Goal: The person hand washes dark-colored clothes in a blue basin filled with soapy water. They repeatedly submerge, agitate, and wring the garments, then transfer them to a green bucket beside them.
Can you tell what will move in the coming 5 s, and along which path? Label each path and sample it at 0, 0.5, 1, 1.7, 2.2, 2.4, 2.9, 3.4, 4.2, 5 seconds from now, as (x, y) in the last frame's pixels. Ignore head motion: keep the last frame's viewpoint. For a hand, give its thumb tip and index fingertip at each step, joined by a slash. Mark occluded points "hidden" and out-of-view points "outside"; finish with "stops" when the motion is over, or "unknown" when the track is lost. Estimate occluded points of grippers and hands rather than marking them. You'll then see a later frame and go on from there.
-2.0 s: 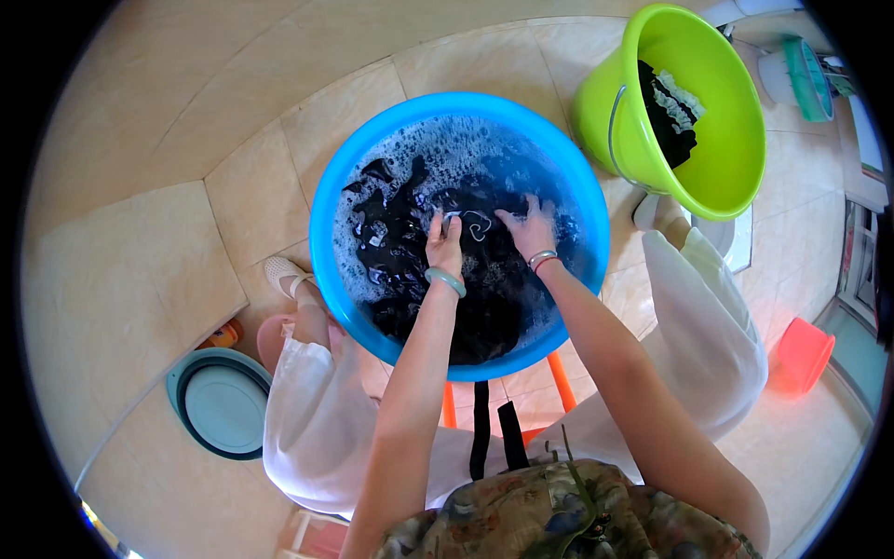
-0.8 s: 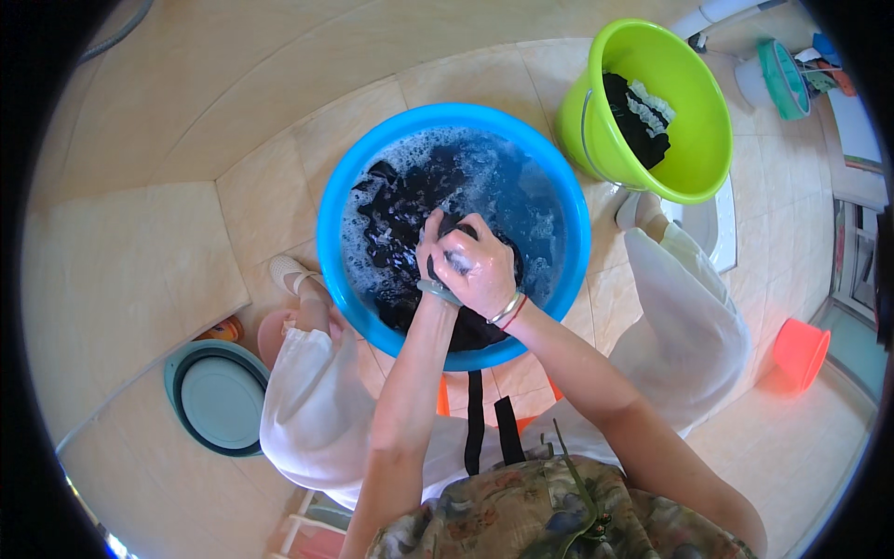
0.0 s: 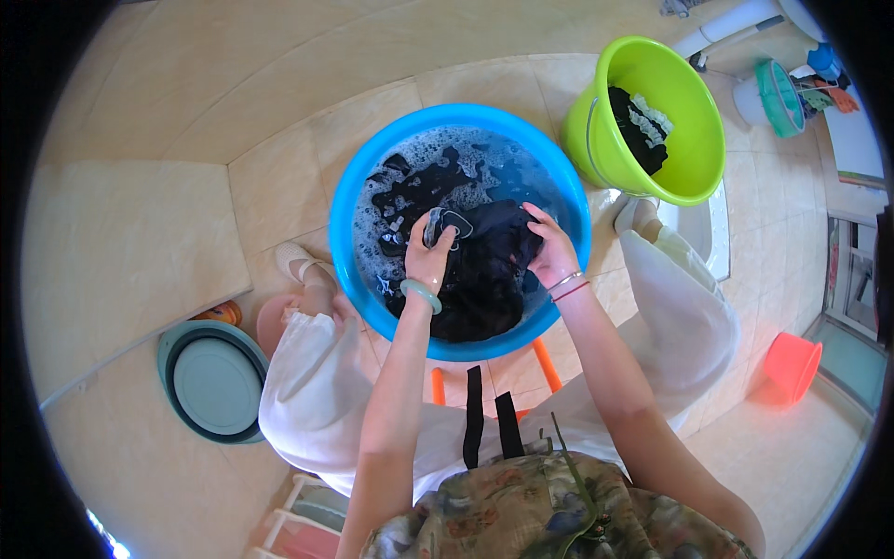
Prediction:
black garment with white print: (492, 238) (495, 237) (479, 245) (462, 269) (473, 265) (470, 275) (465, 269) (488, 254) (498, 235) (484, 236)
left hand: (451, 227)/(436, 214) (483, 233)/(471, 226) (459, 239)/(461, 231) (417, 228)/(419, 223) (494, 282)/(468, 231) (450, 249)/(447, 229) (435, 258)/(472, 223) (450, 250)/(435, 200) (493, 249)/(488, 215) (443, 228)/(432, 185)
right hand: (532, 220)/(524, 204) (521, 240)/(505, 212) (500, 257)/(500, 231) (512, 290)/(510, 267) (519, 249)/(507, 222) (524, 250)/(515, 208) (500, 238)/(506, 218) (543, 232)/(534, 225) (510, 255)/(520, 200) (538, 216)/(523, 207)

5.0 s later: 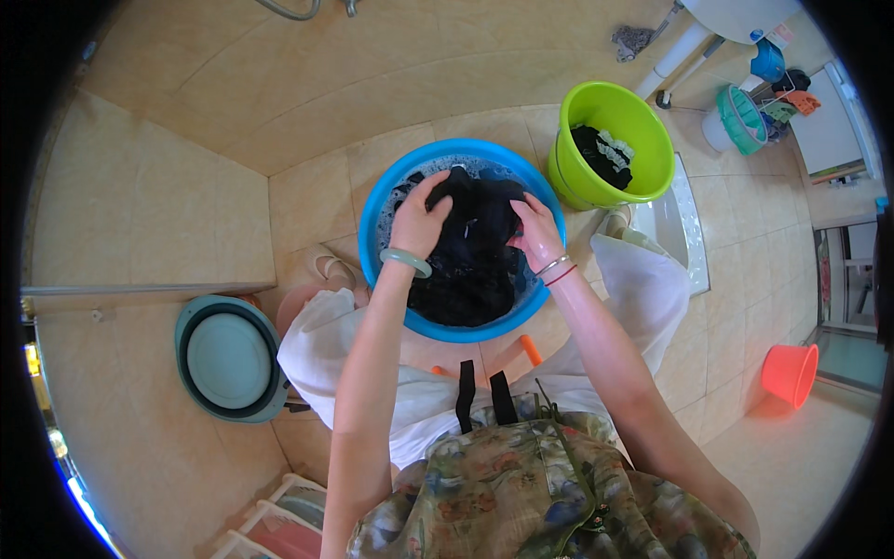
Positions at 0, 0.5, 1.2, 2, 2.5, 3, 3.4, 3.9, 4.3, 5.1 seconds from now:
black garment with white print: (476, 212) (490, 214) (493, 191) (514, 210) (494, 208) (493, 223) (506, 211) (506, 222) (524, 203) (511, 203)
left hand: (448, 205)/(442, 177) (463, 225)/(457, 234) (470, 158)/(476, 165) (489, 260)/(481, 250) (480, 173)/(461, 181) (426, 185)/(417, 179) (451, 169)/(446, 158) (501, 166)/(512, 161) (493, 214)/(498, 231) (447, 205)/(456, 199)
right hand: (514, 198)/(504, 194) (523, 188)/(515, 190) (489, 229)/(494, 224) (545, 173)/(527, 169) (518, 235)/(516, 224) (573, 193)/(560, 192) (552, 190)/(553, 190) (512, 187)/(502, 187) (575, 147)/(535, 132) (608, 166)/(579, 151)

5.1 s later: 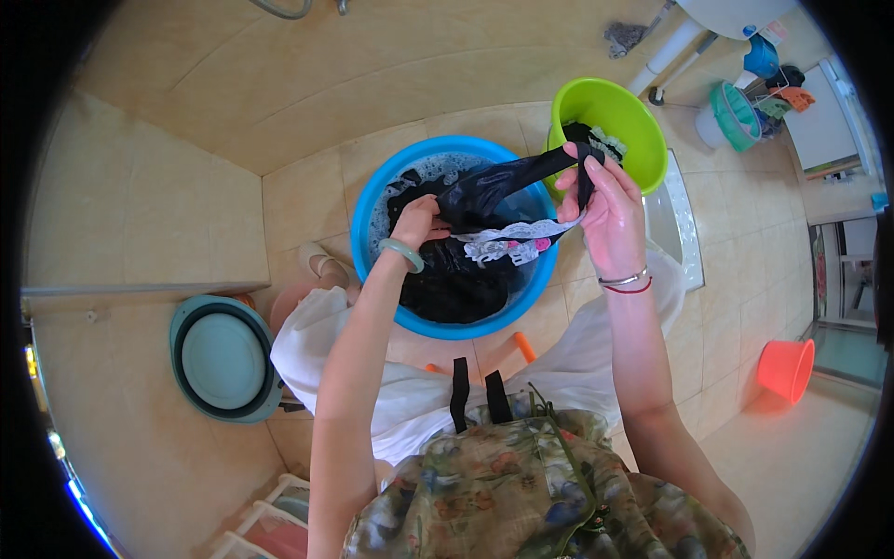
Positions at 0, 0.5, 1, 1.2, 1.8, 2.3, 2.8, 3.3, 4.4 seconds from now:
black garment with white print: (500, 198) (497, 200) (487, 238) (487, 225) (476, 219) (491, 227) (467, 234) (461, 234) (471, 205)
left hand: (437, 202)/(447, 196) (492, 231)/(488, 224) (430, 212)/(433, 209) (444, 190)/(448, 190) (457, 207)/(444, 164) (455, 246)/(459, 244) (441, 205)/(468, 201) (394, 220)/(404, 230) (428, 209)/(427, 200)
right hand: (597, 159)/(567, 145) (525, 148)/(501, 119) (553, 226)/(539, 222) (523, 252)/(522, 262) (523, 205)/(511, 210) (521, 184)/(510, 186) (493, 219)/(483, 229) (569, 189)/(553, 190) (532, 193)/(538, 203)

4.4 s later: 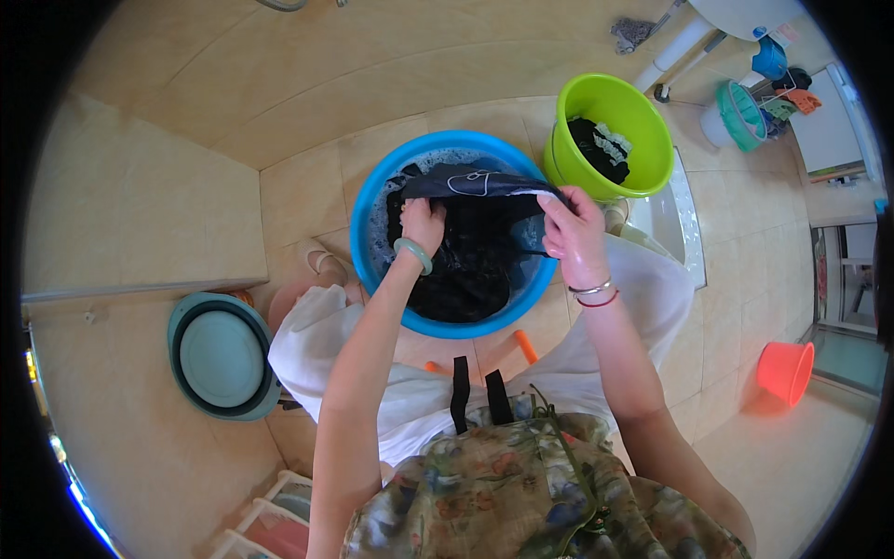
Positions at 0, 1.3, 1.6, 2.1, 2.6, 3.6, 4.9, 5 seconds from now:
black garment with white print: (482, 203) (507, 244) (528, 226) (503, 209) (510, 205) (490, 202) (477, 220) (477, 222)
left hand: (437, 204)/(437, 195) (483, 204)/(478, 191) (502, 221)/(459, 192) (451, 227)/(436, 217) (427, 206)/(431, 187) (466, 154)/(467, 133) (501, 239)/(499, 201) (500, 239)/(498, 203)
right hand: (546, 194)/(551, 203) (501, 309)/(477, 225) (545, 282)/(524, 194) (556, 210)/(559, 157) (592, 193)/(595, 139) (515, 185)/(522, 165) (506, 231)/(504, 207) (506, 233)/(503, 208)

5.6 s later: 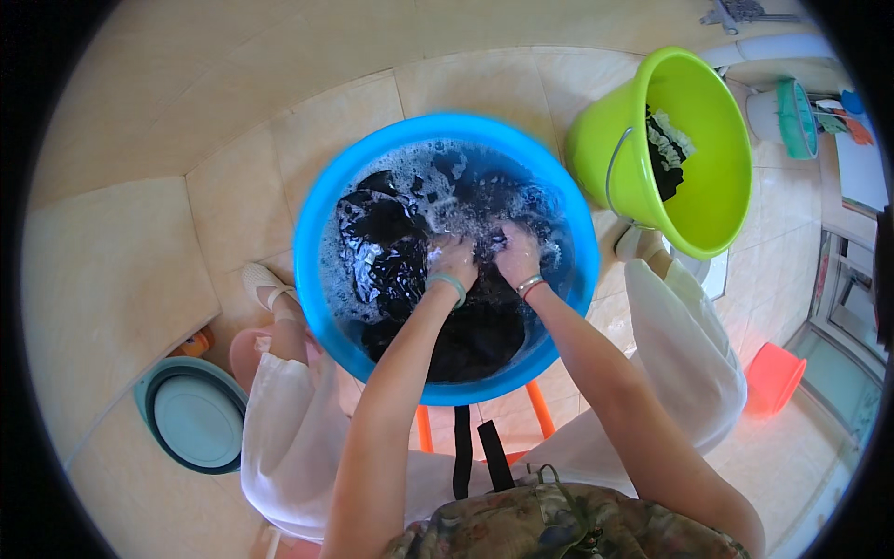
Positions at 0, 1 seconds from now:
black garment with white print: (485, 245) (496, 348)
left hand: (474, 258)/(468, 239) (461, 264)/(486, 260)
right hand: (497, 243)/(493, 221) (569, 524)/(563, 517)

